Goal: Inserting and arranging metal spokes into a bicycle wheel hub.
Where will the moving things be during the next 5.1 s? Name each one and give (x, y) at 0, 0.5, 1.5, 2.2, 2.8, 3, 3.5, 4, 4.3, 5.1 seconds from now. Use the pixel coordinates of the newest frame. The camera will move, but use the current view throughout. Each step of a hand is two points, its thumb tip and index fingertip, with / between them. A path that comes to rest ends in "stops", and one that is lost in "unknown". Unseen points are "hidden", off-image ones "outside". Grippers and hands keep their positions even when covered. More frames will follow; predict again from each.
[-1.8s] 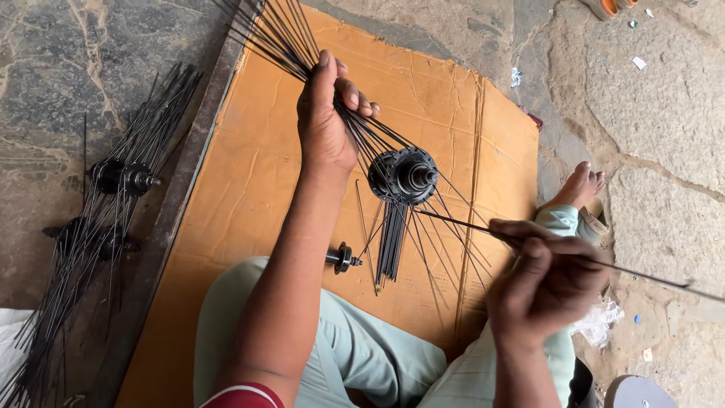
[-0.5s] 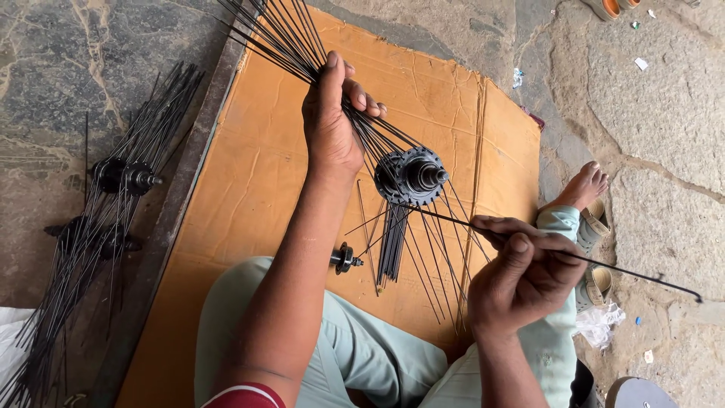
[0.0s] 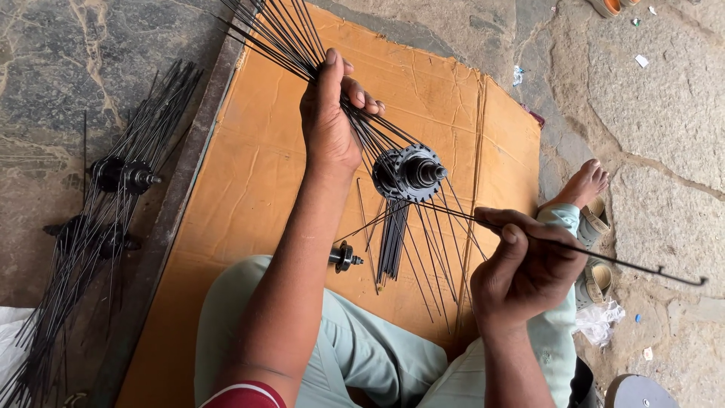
black hub laced with spokes: (408, 173) (406, 174) (394, 195) (365, 196) (380, 188) (383, 186) (384, 189) (390, 189) (391, 187) (387, 192)
pair of black spokes: (555, 243) (548, 229) hidden hidden hidden hidden hidden hidden hidden hidden
single black spoke: hidden hidden hidden hidden (561, 198) (563, 196) (554, 195) (404, 218) (455, 221) hidden
left hand: (330, 55)/(345, 74) (331, 56)/(346, 73) (338, 58)/(357, 77) (311, 53)/(336, 72) (327, 51)/(347, 72) (330, 50)/(350, 71) (334, 50)/(353, 72) stops
right hand: (520, 227)/(540, 230) (498, 216)/(516, 213) (481, 196)/(477, 194) (376, 223)/(377, 216) (532, 196)/(551, 186) (523, 195)/(539, 190) (499, 195)/(509, 192) (411, 228)/(409, 211) (494, 232)/(489, 233) (476, 238)/(480, 231)

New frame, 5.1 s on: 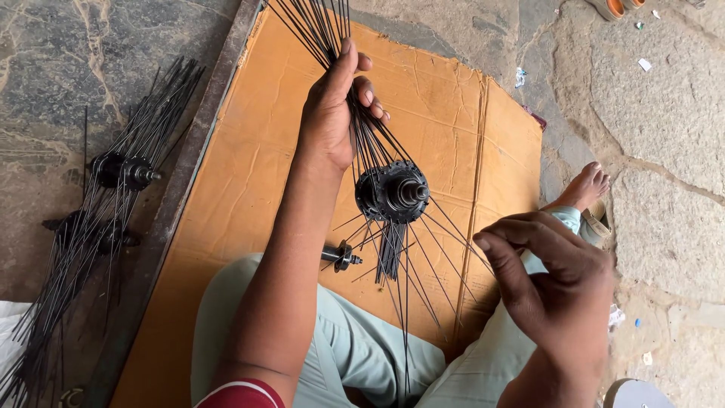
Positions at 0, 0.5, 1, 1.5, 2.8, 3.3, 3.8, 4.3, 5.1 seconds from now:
black hub laced with spokes: (392, 192) (377, 193) (330, 188) (333, 174) (366, 170) (367, 170) (367, 165) (372, 170) (386, 193)
pair of black spokes: hidden hidden hidden hidden (557, 225) (557, 207) (545, 228) (533, 248) hidden
left hand: (344, 46)/(365, 67) (331, 44)/(355, 64) (257, 31)/(287, 47) (258, 33)/(285, 48) (291, 26)/(317, 45) (289, 26)/(315, 45) (285, 27)/(309, 45) (293, 29)/(317, 46) (326, 33)/(353, 55)
right hand: (483, 240)/(487, 233) (469, 208)/(461, 207) (348, 230)/(355, 220) (377, 195)/(382, 204) (549, 219)/(562, 227) (546, 197)/(565, 204) (587, 276)/(557, 271) (481, 229)/(486, 223) (453, 214)/(465, 155)

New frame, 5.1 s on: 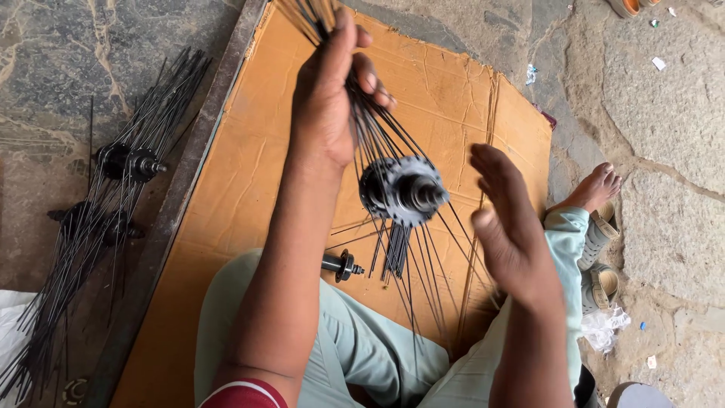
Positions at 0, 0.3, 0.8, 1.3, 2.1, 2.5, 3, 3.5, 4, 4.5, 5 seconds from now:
black hub laced with spokes: (402, 190) (448, 250) (372, 175) (169, 123) (193, 182) (98, 202) stops
small black wheel hub: (339, 264) (339, 264) (339, 264) (339, 264) (339, 264) (339, 264) (377, 212) (385, 180) (408, 181) (428, 183) (433, 197)
small bunch of black spokes: hidden hidden hidden hidden hidden hidden (423, 193) (417, 212) (555, 198) (583, 228) (584, 196)
left hand: (341, 23)/(366, 46) (499, 114)/(505, 126) (358, 39)/(363, 69) outside/(182, 5) (226, 131)/(182, 94) (339, 174)/(342, 170) (364, 222)/(368, 212) (393, 189)/(392, 147) (405, 191)/(405, 154) (412, 201)/(416, 162) (400, 219)/(426, 176)
right hand: (466, 213)/(479, 152) (427, 211)/(405, 214) (379, 280)/(376, 276) (154, 299)/(154, 297) outside (381, 268)/(352, 270) (417, 194)/(426, 203) (412, 202)/(412, 208) (528, 196)/(531, 191) (534, 213)/(543, 213) (521, 199)/(528, 193)

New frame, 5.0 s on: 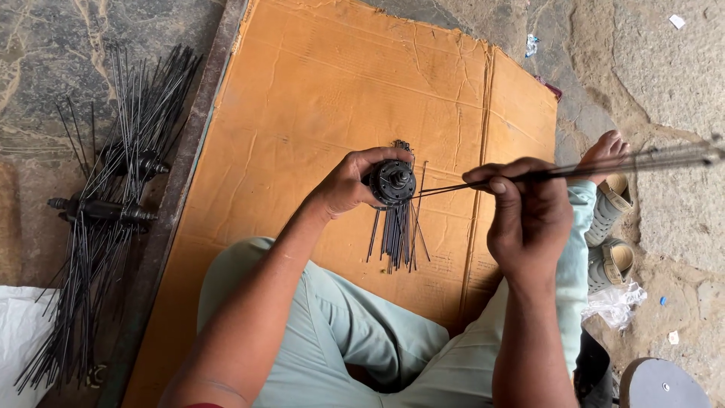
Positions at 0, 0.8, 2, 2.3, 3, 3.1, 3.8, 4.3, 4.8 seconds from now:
small black wheel hub: (392, 182) (398, 195) (398, 202) (398, 204) (393, 198) (394, 198) (384, 201) (374, 198) (375, 197)
small bunch of black spokes: (566, 171) (557, 169) (583, 192) (586, 196) (585, 169) (587, 170) (578, 161) (442, 176) (581, 164)
left hand: (385, 206)/(410, 160) (377, 214)/(425, 174) (381, 221)/(421, 184) (376, 222)/(422, 188) (366, 201)/(410, 182) (366, 199)/(411, 187) (358, 197)/(411, 195) (359, 192)/(408, 168) (361, 184)/(405, 178)
right hand: (498, 179)/(505, 172) (486, 189)/(489, 181) (527, 190)/(531, 190) (525, 196)/(527, 194) (508, 184)/(513, 180) (507, 185)/(512, 180) (506, 184)/(507, 182) (456, 198)/(454, 182) (515, 164)/(511, 162)

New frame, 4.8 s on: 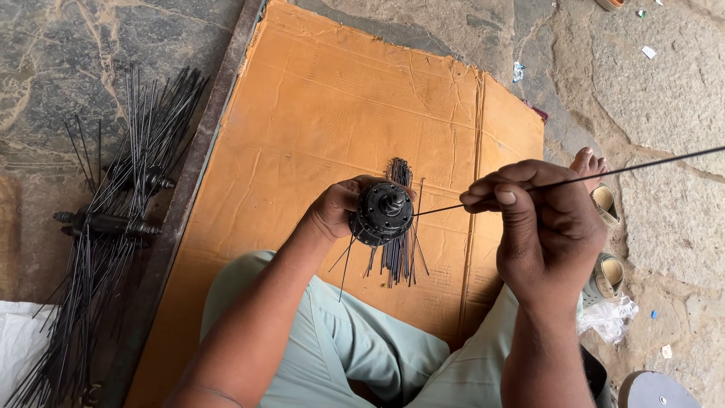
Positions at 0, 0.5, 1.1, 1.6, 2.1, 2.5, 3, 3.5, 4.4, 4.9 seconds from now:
small black wheel hub: (382, 213) (392, 217) (424, 212) (436, 170) (410, 171) (406, 173) (412, 179) (413, 190) (410, 193) (424, 194)
small bunch of black spokes: (566, 181) (472, 184) hidden hidden hidden hidden hidden hidden hidden hidden
small bunch of black spokes: hidden hidden hidden hidden (413, 241) (531, 172) (567, 188) (565, 164) (570, 157) (568, 136)
left hand: (362, 203)/(402, 197) (375, 205)/(412, 198) (402, 190)/(417, 177) (455, 163)/(462, 142) (430, 159)/(436, 134) (430, 164)/(443, 132) (435, 169)/(454, 137) (440, 180)/(467, 139) (439, 181)/(462, 131) (450, 172)/(475, 123)
right hand: (507, 182)/(504, 180) (431, 229)/(437, 173) (387, 221)/(425, 185) (433, 199)/(463, 142) (412, 220)/(418, 226) (526, 176)/(529, 163) (561, 183)/(575, 186) (536, 167)/(559, 162) (539, 161)/(563, 160) (513, 158)/(518, 159)

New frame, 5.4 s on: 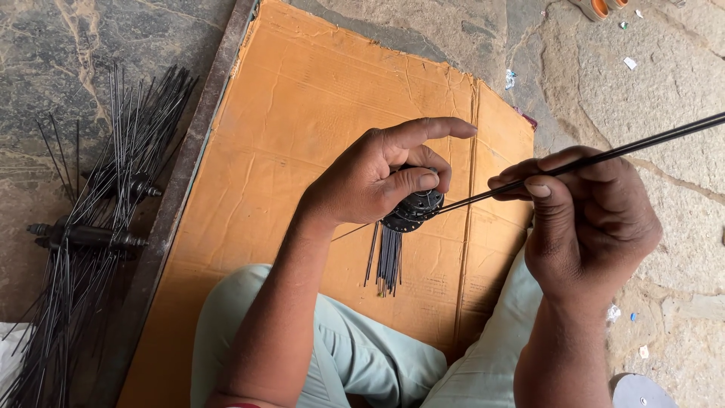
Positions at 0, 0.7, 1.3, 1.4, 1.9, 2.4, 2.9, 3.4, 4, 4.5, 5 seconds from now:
small black wheel hub: (413, 202) (420, 197) (421, 195) (420, 196) (426, 197) (424, 187) (427, 189) (431, 192) (417, 183) (419, 184) (412, 185)
small bunch of black spokes: (578, 164) (532, 130) (573, 135) (479, 197) (516, 118) (436, 183) (453, 182) (580, 88) (585, 159) (580, 150) hidden
left hand: (435, 179)/(468, 129) (445, 169)/(469, 121) (446, 172)/(474, 117) (445, 171)/(471, 116) (445, 173)/(477, 107) (441, 156)/(455, 84) (452, 157)/(465, 83) (453, 167)/(473, 98) (436, 151)/(453, 104) (440, 153)/(458, 109) (429, 156)/(451, 112)
right hand: (540, 167)/(548, 174) (480, 186)/(476, 172) (500, 164)/(499, 160) (487, 167)/(483, 158) (465, 170)/(466, 164) (425, 209)/(431, 197) (453, 193)/(456, 188) (682, 62)/(640, 52) (596, 141)/(579, 155) (567, 141)/(557, 150) (470, 168)/(482, 146)

